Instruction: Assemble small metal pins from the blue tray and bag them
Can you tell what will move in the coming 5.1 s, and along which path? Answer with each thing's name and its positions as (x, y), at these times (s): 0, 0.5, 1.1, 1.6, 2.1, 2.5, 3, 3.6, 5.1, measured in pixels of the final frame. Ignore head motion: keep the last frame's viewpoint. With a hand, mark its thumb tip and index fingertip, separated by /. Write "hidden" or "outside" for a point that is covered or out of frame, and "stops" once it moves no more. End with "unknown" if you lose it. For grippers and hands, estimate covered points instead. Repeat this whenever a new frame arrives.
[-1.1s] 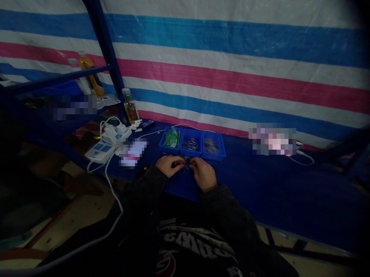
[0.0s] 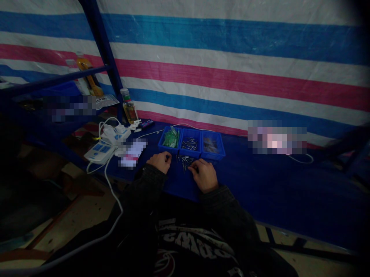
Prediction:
left hand: (171, 158)/(171, 158) (171, 158)/(171, 157) (171, 159)/(172, 161) (181, 160)/(183, 160) (186, 166)/(186, 168) (186, 166)/(186, 168) (186, 165)/(186, 166) (186, 164)/(186, 166) (185, 162)/(184, 163)
right hand: (191, 167)/(192, 169) (195, 163)/(194, 166) (193, 164)/(187, 162) (193, 164)/(189, 162) (190, 165)/(186, 166) (190, 164)/(189, 167) (191, 163)/(189, 166) (193, 163)/(191, 164) (195, 162)/(193, 162)

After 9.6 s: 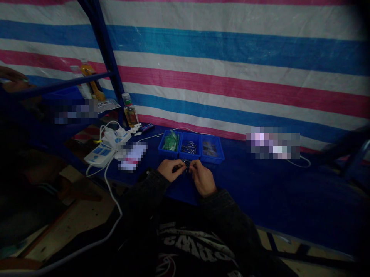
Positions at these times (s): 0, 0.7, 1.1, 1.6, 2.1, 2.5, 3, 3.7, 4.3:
small metal pin: (187, 167) (187, 166) (188, 166) (196, 155) hidden hidden hidden hidden hidden
left hand: (185, 168)/(186, 170) (185, 167)/(186, 169) (185, 167)/(186, 168) (181, 161)/(181, 163) (183, 162)/(182, 164) (183, 163)/(183, 166) (184, 165)/(184, 166) (186, 169)/(187, 170) (186, 170)/(187, 172)
right hand: (193, 168)/(191, 170) (191, 168)/(189, 166) (193, 167)/(191, 170) (199, 156)/(198, 158) (199, 165)/(197, 164) (198, 169)/(195, 169) (198, 167)/(195, 169) (192, 169)/(189, 170) (190, 170)/(188, 170)

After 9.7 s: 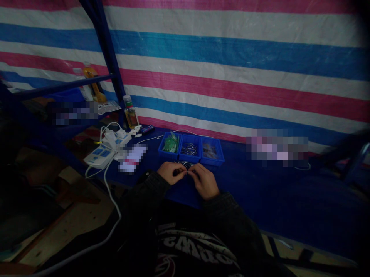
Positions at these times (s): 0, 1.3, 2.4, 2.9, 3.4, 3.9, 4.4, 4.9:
small metal pin: (187, 172) (187, 171) (188, 170) (189, 167) (196, 156) hidden hidden hidden
left hand: (185, 174)/(186, 175) (185, 172)/(186, 173) (185, 172)/(186, 173) (184, 168)/(184, 169) (183, 166)/(183, 167) (184, 167)/(184, 168) (186, 170)/(187, 169) (186, 172)/(187, 173)
right hand: (190, 172)/(189, 174) (192, 172)/(189, 171) (192, 170)/(190, 172) (195, 168)/(193, 171) (198, 158)/(198, 155) (194, 171)/(194, 173) (194, 169)/(192, 171) (191, 173)/(187, 173)

